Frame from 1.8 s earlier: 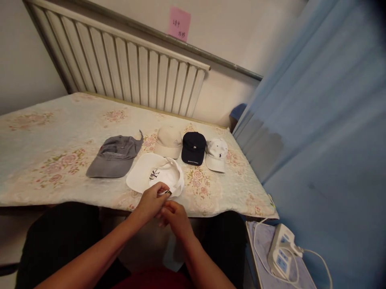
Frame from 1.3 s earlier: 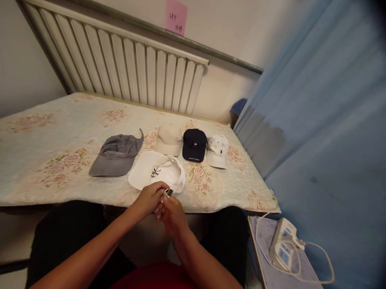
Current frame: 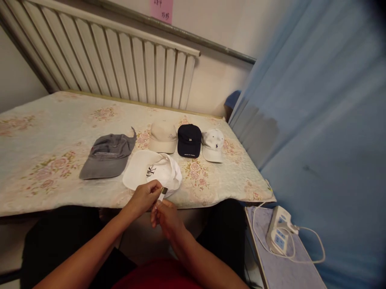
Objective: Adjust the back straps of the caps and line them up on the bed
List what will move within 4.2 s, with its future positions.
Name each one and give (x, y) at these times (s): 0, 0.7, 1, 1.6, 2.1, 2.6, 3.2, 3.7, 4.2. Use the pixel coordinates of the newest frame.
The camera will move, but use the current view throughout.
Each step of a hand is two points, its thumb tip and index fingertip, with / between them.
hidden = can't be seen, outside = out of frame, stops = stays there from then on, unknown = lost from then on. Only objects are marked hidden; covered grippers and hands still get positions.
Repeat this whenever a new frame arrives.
left hand: (163, 189)/(160, 194) (163, 191)/(161, 196) (166, 195)/(163, 196) (166, 193)/(161, 197) (165, 193)/(161, 195) (163, 197)/(160, 196) (164, 192)/(160, 196) (163, 189)/(158, 195) (161, 197)/(161, 193)
right hand: (157, 201)/(154, 210) (156, 201)/(153, 211) (156, 200)/(152, 212) (176, 184)/(181, 169) (183, 177)/(183, 168) (190, 187)/(191, 179) (195, 188)/(192, 184) stops

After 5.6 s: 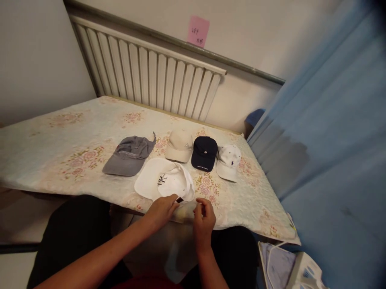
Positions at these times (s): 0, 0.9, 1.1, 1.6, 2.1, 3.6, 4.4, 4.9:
left hand: (178, 203)/(177, 207) (172, 205)/(173, 206) (172, 205)/(174, 203) (177, 200)/(177, 196) (175, 199)/(177, 193) (177, 199)/(173, 201) stops
right hand: (199, 205)/(197, 200) (184, 198)/(183, 199) (184, 196)/(186, 200) (184, 193)/(184, 194) (186, 192)/(183, 195) (182, 203)/(180, 194) (181, 202)/(186, 194) (181, 205)/(184, 197)

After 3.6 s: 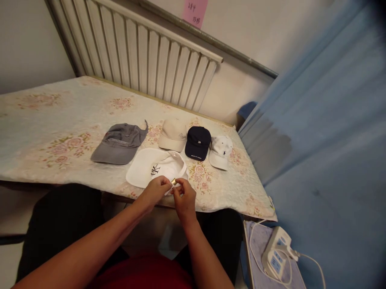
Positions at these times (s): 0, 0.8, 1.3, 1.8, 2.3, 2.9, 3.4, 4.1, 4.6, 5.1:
left hand: (172, 185)/(168, 187) (173, 187)/(169, 189) (170, 184)/(169, 189) (173, 186)/(173, 188) (174, 187)/(174, 188) (176, 189)/(173, 191) (177, 189)/(173, 192) (177, 190)/(174, 195) (173, 194)/(174, 197) (173, 184)/(172, 189)
right hand: (176, 189)/(175, 181) (176, 188)/(180, 181) (176, 191)/(179, 184) (177, 191)/(180, 184) (180, 190)/(179, 192) (176, 191)/(178, 198) (176, 191)/(177, 199) (180, 190)/(179, 187) (180, 188)/(179, 192) (179, 179)/(180, 181)

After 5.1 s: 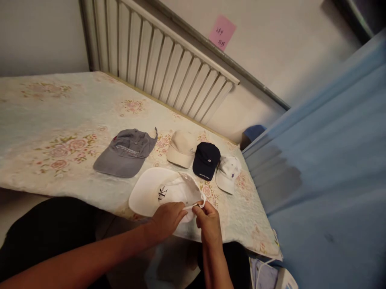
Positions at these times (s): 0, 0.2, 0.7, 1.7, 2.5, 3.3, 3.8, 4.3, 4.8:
white cap with black CK logo: (167, 193) (166, 190) (166, 187) (172, 193) (175, 185) (175, 194) (171, 200) stops
left hand: (186, 211)/(182, 216) (182, 206)/(178, 211) (176, 206)/(174, 210) (157, 175)/(154, 176) (157, 171)/(154, 173) (165, 180)/(167, 182) (161, 182)/(163, 182) unknown
right hand: (194, 207)/(194, 208) (193, 201)/(194, 203) (195, 193)/(196, 196) (209, 196)/(209, 197) (218, 196)/(221, 194) (185, 203)/(185, 196) (184, 205)/(183, 200) (193, 196)/(191, 196) (194, 195)/(190, 200)

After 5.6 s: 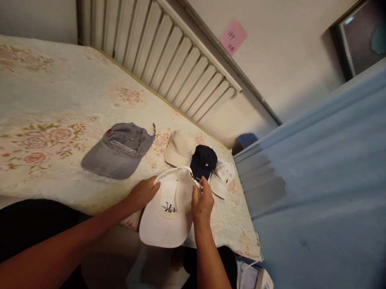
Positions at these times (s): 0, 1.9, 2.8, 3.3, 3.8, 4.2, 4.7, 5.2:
white cap with black CK logo: (168, 206) (177, 205) (193, 206) (186, 211) (184, 213) (182, 213) (179, 213) (178, 214)
left hand: (159, 183)/(161, 184) (165, 194)/(163, 181) (166, 189)/(167, 196) unknown
right hand: (197, 187)/(203, 177) (167, 180)/(167, 180) (210, 191)/(213, 181) (220, 191)/(220, 179) (222, 192)/(219, 184) (221, 193)/(216, 186) (217, 193)/(212, 187) (217, 193)/(208, 187)

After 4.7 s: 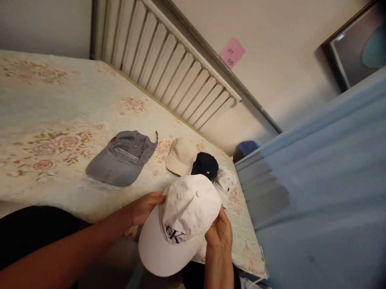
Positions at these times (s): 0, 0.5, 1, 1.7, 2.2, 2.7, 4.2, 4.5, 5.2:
white cap with black CK logo: (180, 222) (180, 224) (179, 224) (174, 226) (172, 225) (172, 222) hidden (174, 215) (173, 216)
right hand: (219, 202)/(213, 196) (219, 202)/(210, 195) (214, 203)/(207, 196) (205, 204)/(197, 198) (200, 203)/(192, 200) (196, 201)/(190, 200) unknown

